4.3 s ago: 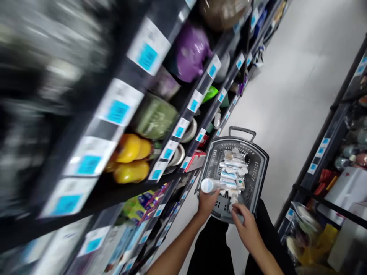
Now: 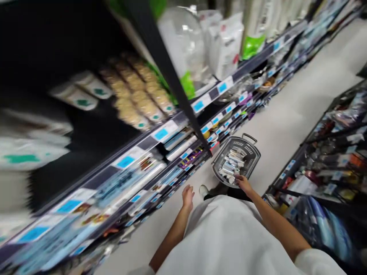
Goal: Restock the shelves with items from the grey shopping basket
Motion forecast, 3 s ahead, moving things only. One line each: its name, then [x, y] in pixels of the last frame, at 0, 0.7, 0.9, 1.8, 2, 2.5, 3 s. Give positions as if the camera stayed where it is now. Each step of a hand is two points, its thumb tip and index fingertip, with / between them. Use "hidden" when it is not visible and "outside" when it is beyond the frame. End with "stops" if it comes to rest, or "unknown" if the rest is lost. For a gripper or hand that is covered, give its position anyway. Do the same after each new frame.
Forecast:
round cotton swab container: hidden [233, 177] [232, 178] [227, 174] [223, 175] [215, 181] [225, 166]
round cotton swab container: hidden hidden hidden [233, 168] [233, 168] [229, 178] hidden
left hand: [192, 184]/[191, 183] [226, 178]/[223, 178] [223, 181]/[220, 183] [227, 182]/[224, 172] [224, 180]/[221, 174] [216, 185]/[210, 181] [220, 164]/[223, 169]
right hand: [234, 175]/[236, 177] [237, 182]/[238, 184] [230, 180]/[232, 178] [226, 175]/[225, 175] [224, 174]/[222, 175] [227, 181]/[228, 180] unknown

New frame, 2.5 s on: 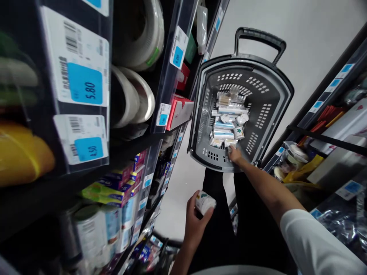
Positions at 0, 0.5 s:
round cotton swab container: [205, 203] [209, 255]
left hand: [210, 206]/[199, 191] [184, 251]/[210, 214]

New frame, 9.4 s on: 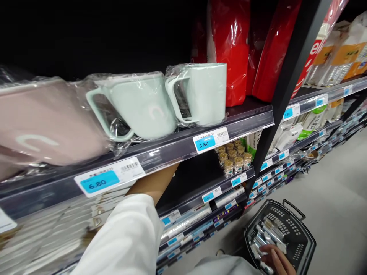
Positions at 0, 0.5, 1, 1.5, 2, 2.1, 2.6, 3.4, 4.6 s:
round cotton swab container: hidden hidden hidden hidden [275, 253] [275, 251] [268, 249] [269, 259] [280, 228]
round cotton swab container: hidden hidden hidden hidden hidden hidden [277, 237] [271, 246] [299, 216]

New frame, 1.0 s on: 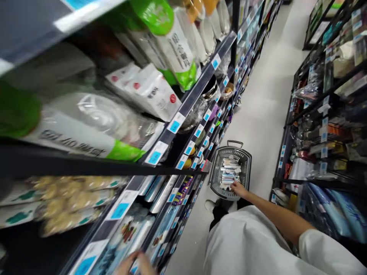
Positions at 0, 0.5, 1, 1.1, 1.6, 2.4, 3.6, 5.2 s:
round cotton swab container: hidden hidden [235, 176] [235, 175] [225, 185] [227, 191] [215, 182] outside
round cotton swab container: hidden hidden hidden hidden [231, 169] [230, 175] [220, 168] hidden
left hand: [144, 245]/[139, 249] [225, 197]/[225, 201] [229, 190]/[230, 192] [229, 189]/[230, 192] [223, 181]/[223, 185] [224, 185]/[225, 191] [215, 173]/[213, 176] outside
right hand: [227, 185]/[229, 188] [237, 182]/[238, 181] [235, 174]/[234, 169] [235, 173]/[234, 169] [225, 188]/[224, 185] [232, 183]/[232, 175] [223, 187]/[215, 171] unknown

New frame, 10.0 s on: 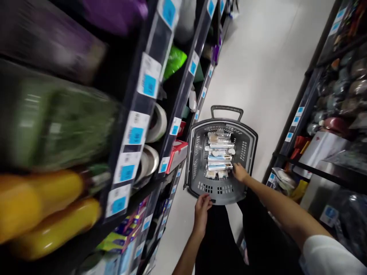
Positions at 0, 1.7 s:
round cotton swab container: [231, 151] [211, 194]
left hand: [211, 196]/[209, 196] [212, 185]/[206, 183]
right hand: [232, 171]/[232, 166] [216, 159]/[214, 159]

